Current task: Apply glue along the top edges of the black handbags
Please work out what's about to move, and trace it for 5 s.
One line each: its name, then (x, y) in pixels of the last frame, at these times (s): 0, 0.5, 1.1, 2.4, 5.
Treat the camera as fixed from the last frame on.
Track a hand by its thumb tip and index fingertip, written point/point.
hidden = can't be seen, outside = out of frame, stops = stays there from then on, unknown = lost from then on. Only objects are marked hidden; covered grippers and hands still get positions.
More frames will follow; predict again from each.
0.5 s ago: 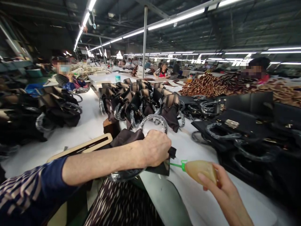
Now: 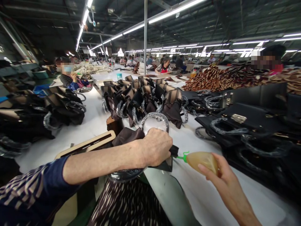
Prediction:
black handbag with plastic-wrapped handles: (141, 153) (139, 162) (139, 167) (140, 172) (139, 171)
glue bottle with green nozzle: (201, 162) (202, 168) (204, 171) (202, 177) hidden
left hand: (169, 151)/(162, 148) (165, 163)/(157, 159) (158, 176)/(152, 167) (148, 185)/(149, 175) (149, 174)/(149, 175)
right hand: (201, 162)/(207, 155) (204, 168)/(206, 160) (204, 170)/(207, 163) (204, 171)/(204, 170) unknown

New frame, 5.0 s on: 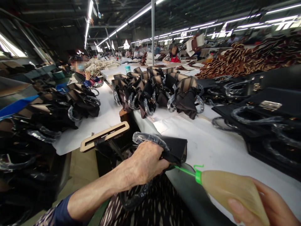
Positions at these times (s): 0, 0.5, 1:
glue bottle with green nozzle: hidden (226, 175) (221, 160)

